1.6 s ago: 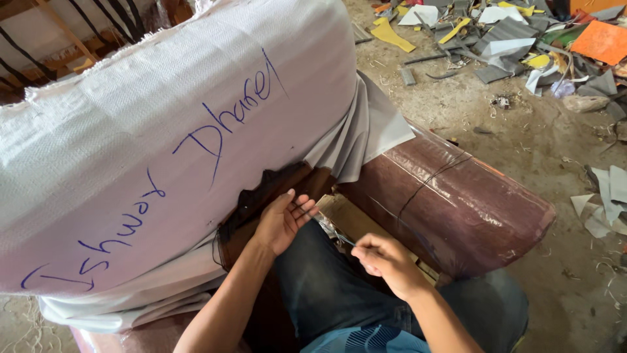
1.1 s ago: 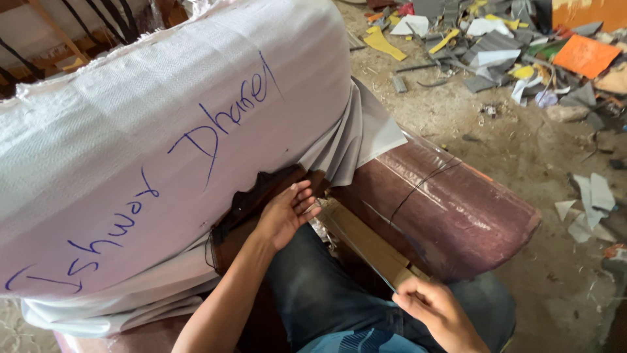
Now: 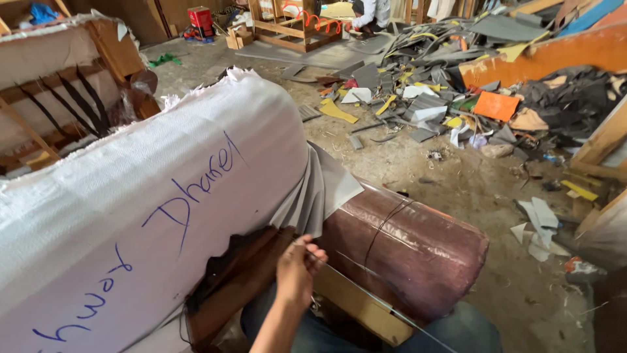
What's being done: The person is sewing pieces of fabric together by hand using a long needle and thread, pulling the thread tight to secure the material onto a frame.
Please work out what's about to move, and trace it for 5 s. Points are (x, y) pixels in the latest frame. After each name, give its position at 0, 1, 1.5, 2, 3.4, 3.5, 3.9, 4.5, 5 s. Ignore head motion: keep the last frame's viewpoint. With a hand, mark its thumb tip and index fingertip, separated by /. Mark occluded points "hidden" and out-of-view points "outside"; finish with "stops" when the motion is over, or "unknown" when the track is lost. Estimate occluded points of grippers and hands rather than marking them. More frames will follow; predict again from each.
brown leather-like fabric panel: (235, 279) (235, 279) (235, 279) (253, 256) (269, 227) (276, 211) (235, 191) (232, 204) (247, 215)
long sewing needle: hidden hidden hidden hidden (291, 247) (284, 232) (252, 167) (258, 229) (263, 273)
thread with yellow-green end: (377, 299) hidden hidden outside hidden hidden hidden hidden hidden
left hand: (299, 242)/(309, 237) (333, 282)/(337, 278) (387, 336)/(388, 332) (241, 287)/(233, 273) (263, 277)/(224, 232) (272, 296)/(230, 232) (232, 241)/(221, 244) (213, 253)/(202, 242) (218, 267)/(213, 266)
right hand: (475, 306)/(471, 307) outside/(448, 349) outside (362, 343)/(361, 342) (272, 256)/(268, 251) (262, 230)/(268, 243) (238, 176)/(232, 163) (301, 248)/(282, 255) (274, 277)/(261, 274)

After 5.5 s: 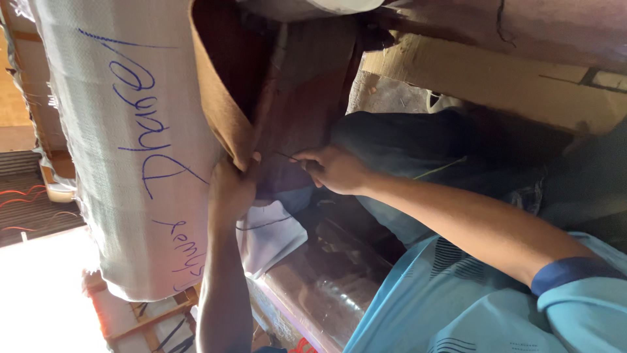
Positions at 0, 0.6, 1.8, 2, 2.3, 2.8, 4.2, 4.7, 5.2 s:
brown leather-like fabric panel: (233, 93) (233, 95) (326, 103) (315, 103) (307, 98) (291, 66) (225, 83) (224, 80) (225, 84)
long sewing needle: (285, 156) (284, 157) hidden hidden hidden hidden (282, 141) (284, 135) (287, 139)
left hand: (256, 158)/(249, 162) (257, 156)/(247, 152) (273, 182)/(269, 175) (267, 184)/(262, 174) (263, 184)/(251, 165) (289, 154)/(266, 145) (259, 150)/(250, 153) (255, 147)/(248, 146) (256, 153)/(241, 143)
right hand: (303, 166)/(292, 160) (304, 167)/(293, 162) (308, 168)/(303, 155) (311, 165)/(305, 152) (302, 148)/(294, 137) (330, 138)/(317, 134) (301, 146)/(286, 140) (303, 148)/(282, 132) (305, 150)/(289, 137)

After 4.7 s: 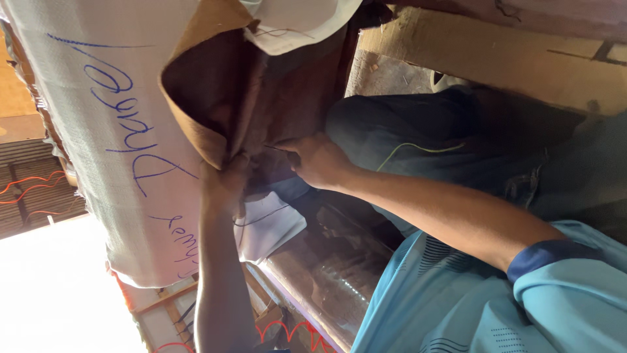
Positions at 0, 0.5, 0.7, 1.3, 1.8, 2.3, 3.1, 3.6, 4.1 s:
brown leather-like fabric panel: (208, 90) (211, 94) (222, 91) (312, 81) (301, 101) (303, 108) (313, 123) (245, 180) (245, 180)
left hand: (243, 157)/(238, 153) (245, 162)/(232, 150) (244, 162)/(239, 151) (274, 169)/(262, 151) (270, 176)/(248, 151) (276, 174)/(259, 153) (284, 181)/(270, 159) (227, 235)/(197, 191) (208, 178)/(211, 172)
right hand: (290, 160)/(270, 143) (293, 162)/(279, 147) (288, 160)/(273, 148) (291, 164)/(290, 150) (305, 138)/(308, 122) (311, 136)/(315, 119) (310, 140)/(313, 121) (313, 139)/(316, 118) (331, 116)/(335, 91)

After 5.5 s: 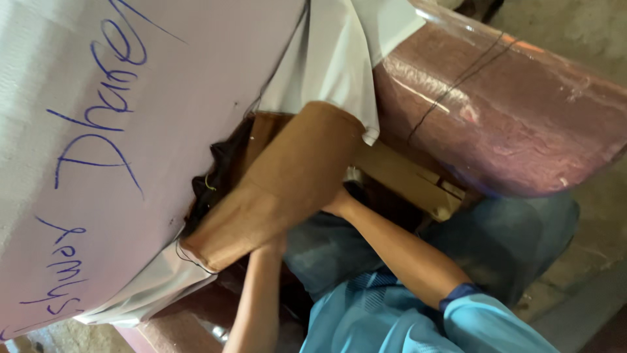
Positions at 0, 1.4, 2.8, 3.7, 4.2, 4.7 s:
brown leather-like fabric panel: (279, 186) (256, 165) (260, 165) (267, 164) (268, 170) (242, 192)
left hand: (288, 222)/(291, 216) (223, 187)/(232, 179) (261, 207)/(268, 204) (259, 192)/(258, 202) (260, 211)/(264, 219) (294, 263)/(296, 256)
right hand: (297, 187)/(298, 167) (390, 173)/(394, 171) (281, 207)/(275, 205) (268, 191)/(270, 197) (270, 178)/(271, 187) (290, 213)/(286, 216)

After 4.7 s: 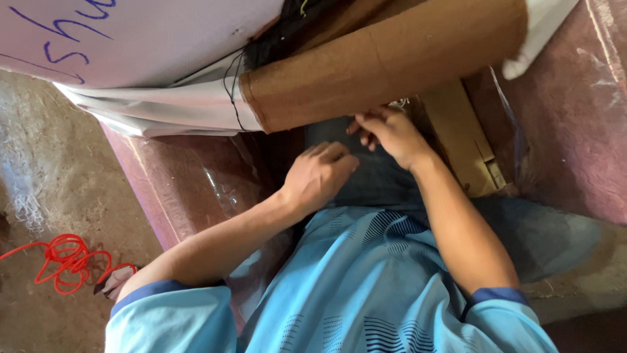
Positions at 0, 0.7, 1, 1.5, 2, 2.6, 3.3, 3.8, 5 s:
thread with yellow-green end: (304, 7) (304, 7) hidden hidden hidden outside outside outside (338, 2)
left hand: (347, 169)/(353, 163) (292, 86)/(303, 67) (284, 34)/(283, 30) (341, 2)/(332, 18) (335, 48)/(334, 46) outside outside (238, 6)/outside (311, 25)/(319, 17)
right hand: (362, 117)/(351, 118) (369, 133)/(357, 138) (368, 134)/(355, 137) (357, 119)/(348, 120) (329, 77)/(334, 64) (341, 79)/(350, 59) (346, 81)/(359, 60) (331, 82)/(338, 58) (430, 216)/(434, 196)

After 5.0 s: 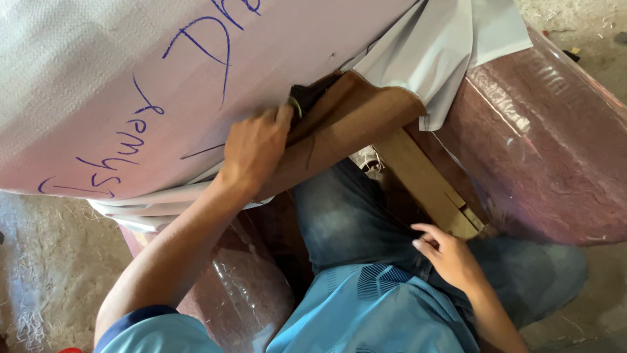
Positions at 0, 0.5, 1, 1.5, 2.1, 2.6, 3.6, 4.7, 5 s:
brown leather-like fabric panel: (338, 132) (338, 132) (338, 132) (338, 132) (338, 132) (340, 124) (345, 34) (315, 69) (311, 62)
long sewing needle: (203, 151) (193, 137) (210, 193) hidden hidden hidden (300, 63) (309, 130) (310, 124)
thread with yellow-green end: (296, 107) (297, 109) (215, 205) (254, 203) (438, 276) hidden hidden hidden hidden
left hand: (281, 125)/(285, 119) (278, 122)/(290, 115) (244, 202)/(244, 197) (260, 221)/(261, 200) (423, 313)/(447, 308) (325, 156)/(331, 133) (309, 104)/(259, 62) (295, 111)/(276, 117) (299, 112)/(281, 121)
right hand: (417, 243)/(416, 226) (461, 263)/(457, 255) (502, 294)/(494, 283) (491, 307)/(502, 297) (430, 240)/(418, 257) (465, 254)/(467, 236) (295, 77)/(299, 77) (322, 154)/(312, 130) (321, 153)/(312, 123)

